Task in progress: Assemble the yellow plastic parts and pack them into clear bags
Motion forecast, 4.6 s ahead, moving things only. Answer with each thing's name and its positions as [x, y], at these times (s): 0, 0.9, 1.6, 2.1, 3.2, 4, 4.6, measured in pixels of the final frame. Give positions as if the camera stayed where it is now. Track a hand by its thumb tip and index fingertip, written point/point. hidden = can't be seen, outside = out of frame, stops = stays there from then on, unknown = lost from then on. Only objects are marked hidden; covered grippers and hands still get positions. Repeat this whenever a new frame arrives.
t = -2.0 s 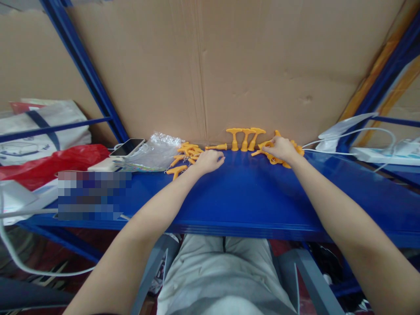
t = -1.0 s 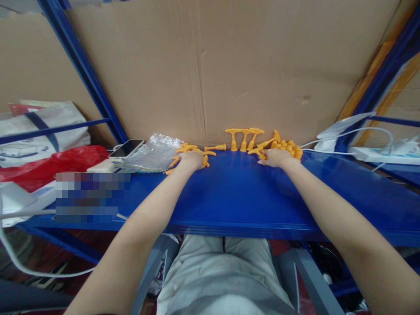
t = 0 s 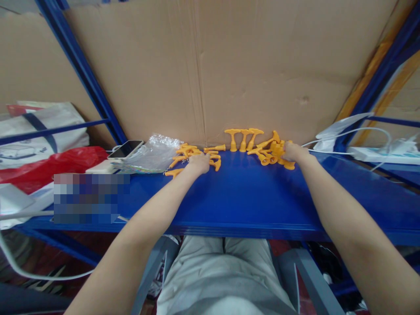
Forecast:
yellow T-handle corkscrew: [215, 163] [219, 155] [222, 157] [227, 167] [227, 169] [227, 165] [225, 160]
yellow plastic corkscrew sleeve: [283, 149] [256, 152] [249, 160] [249, 161] [251, 163] [244, 163] [243, 158]
left hand: [207, 162]/[209, 156] [214, 157]/[217, 155] [222, 152]/[221, 144] [224, 171]/[222, 171] [223, 170]/[221, 170] [224, 168]/[225, 162] [224, 163]/[225, 161]
right hand: [281, 156]/[282, 150] [255, 155]/[255, 151] [248, 164]/[250, 162] [248, 165]/[250, 163] [251, 167]/[249, 165] [243, 166]/[239, 163] [242, 161]/[236, 156]

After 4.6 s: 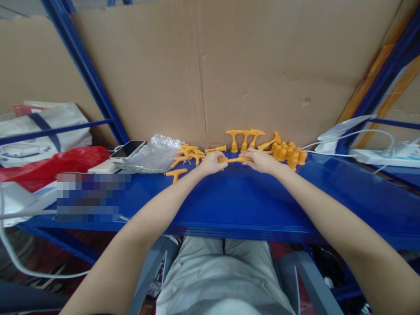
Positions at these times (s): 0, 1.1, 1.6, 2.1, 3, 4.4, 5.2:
yellow T-handle corkscrew: [226, 161] [223, 155] [224, 155] [223, 155] [224, 155] [248, 152] [246, 153]
yellow plastic corkscrew sleeve: [244, 159] [241, 154] [241, 153] [240, 153] [242, 154] [258, 155] [255, 160]
left hand: [225, 164]/[226, 162] [225, 158]/[222, 152] [225, 157]/[222, 153] [225, 157]/[221, 154] [226, 157]/[223, 152] [215, 161]/[221, 160] [217, 146]/[221, 140]
right hand: [243, 162]/[237, 157] [245, 159]/[242, 149] [243, 145]/[247, 156] [242, 155]/[242, 150] [245, 143]/[246, 159] [257, 156]/[256, 149] [270, 150]/[268, 150]

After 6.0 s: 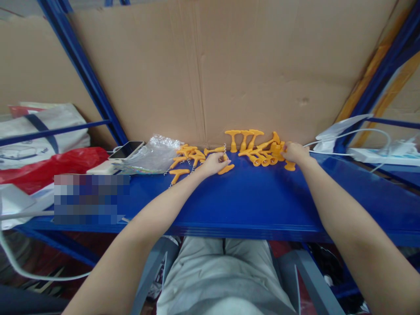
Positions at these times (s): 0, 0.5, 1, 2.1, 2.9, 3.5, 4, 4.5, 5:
yellow T-handle corkscrew: [225, 167] [227, 160] [224, 156] [226, 156] [225, 155] [224, 153] stops
yellow plastic corkscrew sleeve: [283, 150] [282, 150] [246, 166] [245, 155] [247, 155] [243, 152] [242, 153] stops
left hand: [231, 161]/[225, 163] [231, 165]/[228, 168] [226, 159]/[227, 157] [226, 159]/[226, 154] [226, 156]/[226, 154] [224, 155]/[222, 152] stops
right hand: [282, 152]/[282, 150] [279, 145]/[279, 142] [245, 166]/[244, 162] [239, 158]/[237, 154] [240, 159]/[237, 155] [245, 158]/[244, 150] [243, 145]/[246, 152] [243, 144]/[247, 156] [242, 151]/[244, 153]

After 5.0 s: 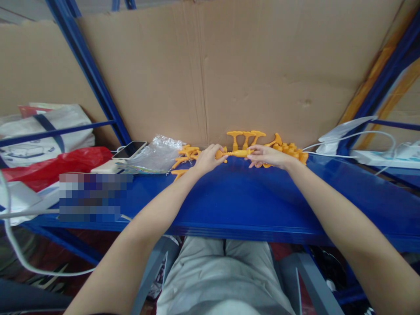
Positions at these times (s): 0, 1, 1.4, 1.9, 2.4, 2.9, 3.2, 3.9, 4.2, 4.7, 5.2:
yellow T-handle corkscrew: [224, 154] [226, 154] [225, 154] [225, 155] [225, 155] [224, 155] [224, 155] [224, 155] [224, 155] [232, 158] [241, 154]
yellow plastic corkscrew sleeve: [242, 153] [246, 152] [244, 153] [244, 153] [243, 154] [242, 155] [241, 154] [241, 154] [241, 153] [249, 152] [251, 157]
left hand: [225, 156]/[222, 152] [227, 155]/[224, 151] [227, 156]/[224, 152] [227, 155]/[224, 152] [227, 156]/[224, 152] [227, 156]/[223, 152] [226, 156]/[223, 152] [226, 156]/[223, 152] [226, 156]/[223, 152] [221, 157]/[221, 149] [216, 163]/[220, 162]
right hand: [244, 153]/[246, 154] [244, 142]/[252, 157] [245, 146]/[247, 157] [245, 152]/[249, 155] [245, 144]/[249, 158] [246, 145]/[247, 160] [243, 149]/[244, 156] [242, 148]/[245, 159] [243, 147]/[244, 157] [248, 147]/[250, 151] [250, 162]/[251, 156]

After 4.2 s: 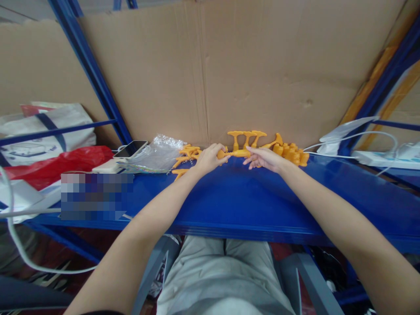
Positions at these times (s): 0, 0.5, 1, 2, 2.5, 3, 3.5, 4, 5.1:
yellow T-handle corkscrew: [224, 155] [233, 157] [242, 153] stops
yellow plastic corkscrew sleeve: [241, 153] [249, 152] [252, 157] [249, 161] stops
yellow plastic corkscrew sleeve: hidden hidden hidden hidden [286, 163] [284, 161] [250, 156] [245, 157] [240, 154]
left hand: [227, 156]/[224, 152] [221, 157]/[222, 148] [216, 163]/[221, 161] [213, 162]/[221, 162] [223, 155]/[222, 158] [222, 161]/[223, 162] [222, 158]/[224, 159] [225, 159]/[228, 160] [226, 157]/[225, 158]
right hand: [243, 147]/[245, 157] [249, 147]/[250, 151] [250, 162]/[252, 156] unknown

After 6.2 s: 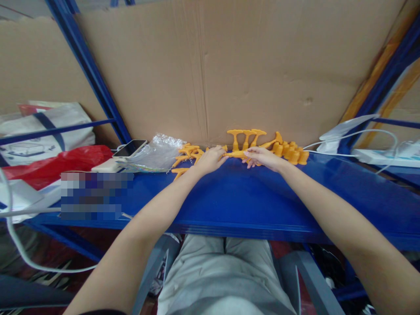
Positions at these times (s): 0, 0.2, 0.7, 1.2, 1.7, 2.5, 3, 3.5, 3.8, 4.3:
yellow T-handle corkscrew: [226, 155] [225, 155] [235, 151] stops
yellow T-handle corkscrew: hidden hidden [207, 165] [209, 163] [211, 167] [214, 169] [218, 169] [218, 169] [219, 167] [223, 155]
yellow plastic corkscrew sleeve: hidden hidden hidden hidden hidden hidden hidden hidden [285, 149] [267, 142]
left hand: [226, 157]/[226, 156] [223, 152]/[226, 146] [206, 169]/[204, 164] [211, 164]/[216, 156] [213, 165]/[216, 160] [211, 169]/[221, 163] [212, 166]/[221, 166] [212, 167]/[220, 168] [211, 166]/[217, 168] [216, 157]/[220, 154]
right hand: [241, 154]/[242, 156] [243, 150]/[245, 148] [242, 161]/[238, 156] [261, 148]/[259, 143] [281, 154]/[276, 147] [280, 152]/[283, 150] [284, 151]/[283, 150] [281, 156]/[279, 155] [283, 151]/[282, 148] [261, 146]/[260, 136]

